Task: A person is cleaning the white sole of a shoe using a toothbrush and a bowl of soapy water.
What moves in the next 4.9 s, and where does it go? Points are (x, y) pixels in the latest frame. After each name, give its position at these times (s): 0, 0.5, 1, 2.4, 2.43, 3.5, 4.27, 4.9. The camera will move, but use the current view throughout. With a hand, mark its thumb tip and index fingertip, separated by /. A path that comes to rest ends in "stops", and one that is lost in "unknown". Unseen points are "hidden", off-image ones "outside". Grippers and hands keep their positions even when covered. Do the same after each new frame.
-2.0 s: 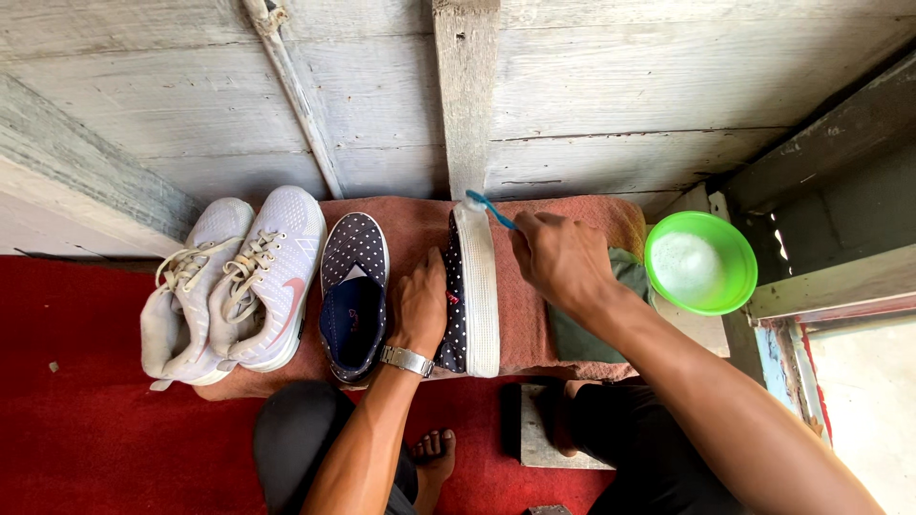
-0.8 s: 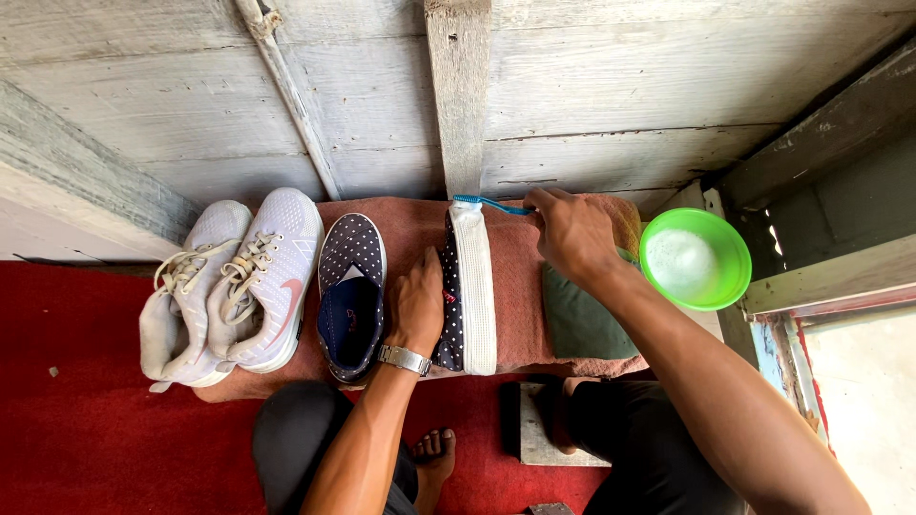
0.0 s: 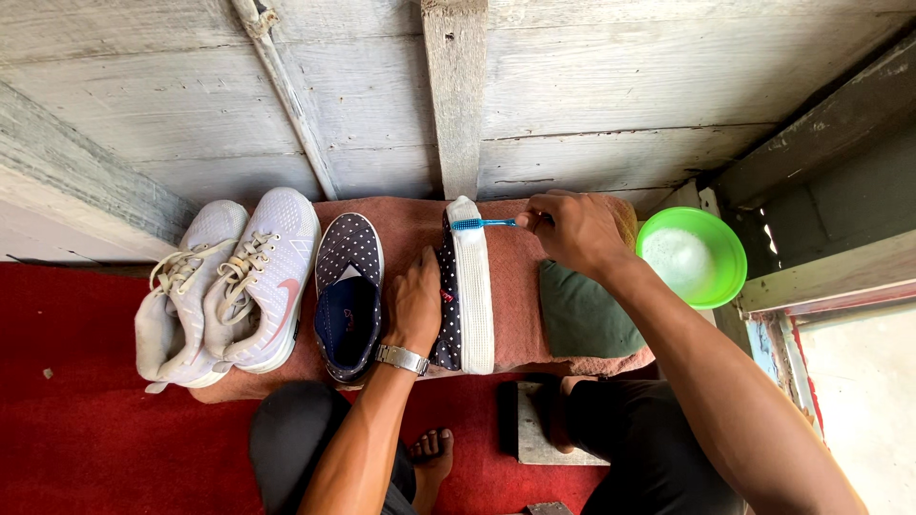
blue toothbrush: (498, 222) (500, 235) (501, 229) (501, 256) (501, 255) (503, 245) (506, 249) (507, 241)
right hand: (530, 214)/(531, 224) (530, 226)/(529, 234) (537, 222)/(537, 234) (529, 252)/(526, 251) (530, 248)/(529, 249) (530, 237)/(526, 236) (537, 247)/(534, 247) (538, 235)/(537, 235)

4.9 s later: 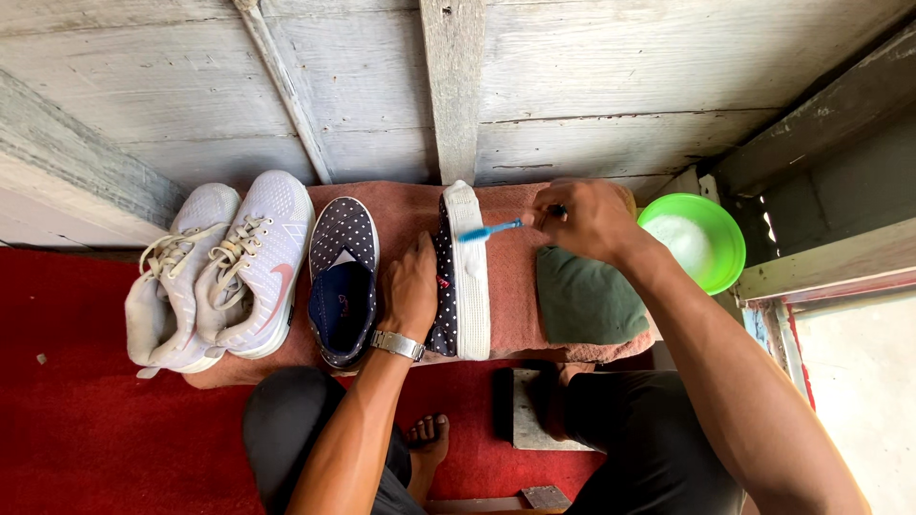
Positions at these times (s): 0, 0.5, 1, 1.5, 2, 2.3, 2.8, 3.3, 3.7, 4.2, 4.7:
blue toothbrush: (505, 226) (503, 245) (505, 226) (501, 259) (504, 233) (502, 242) (504, 241) (495, 261) (501, 260) (506, 256) (496, 272)
right hand: (537, 221)/(536, 220) (531, 240)/(526, 236) (533, 219)/(537, 221) (519, 246)/(519, 246) (529, 224)/(529, 219) (523, 233)/(525, 230) (528, 234)/(529, 225) (518, 248)/(521, 239) (518, 250)/(527, 240) (529, 244)/(535, 231) (517, 259)/(524, 244)

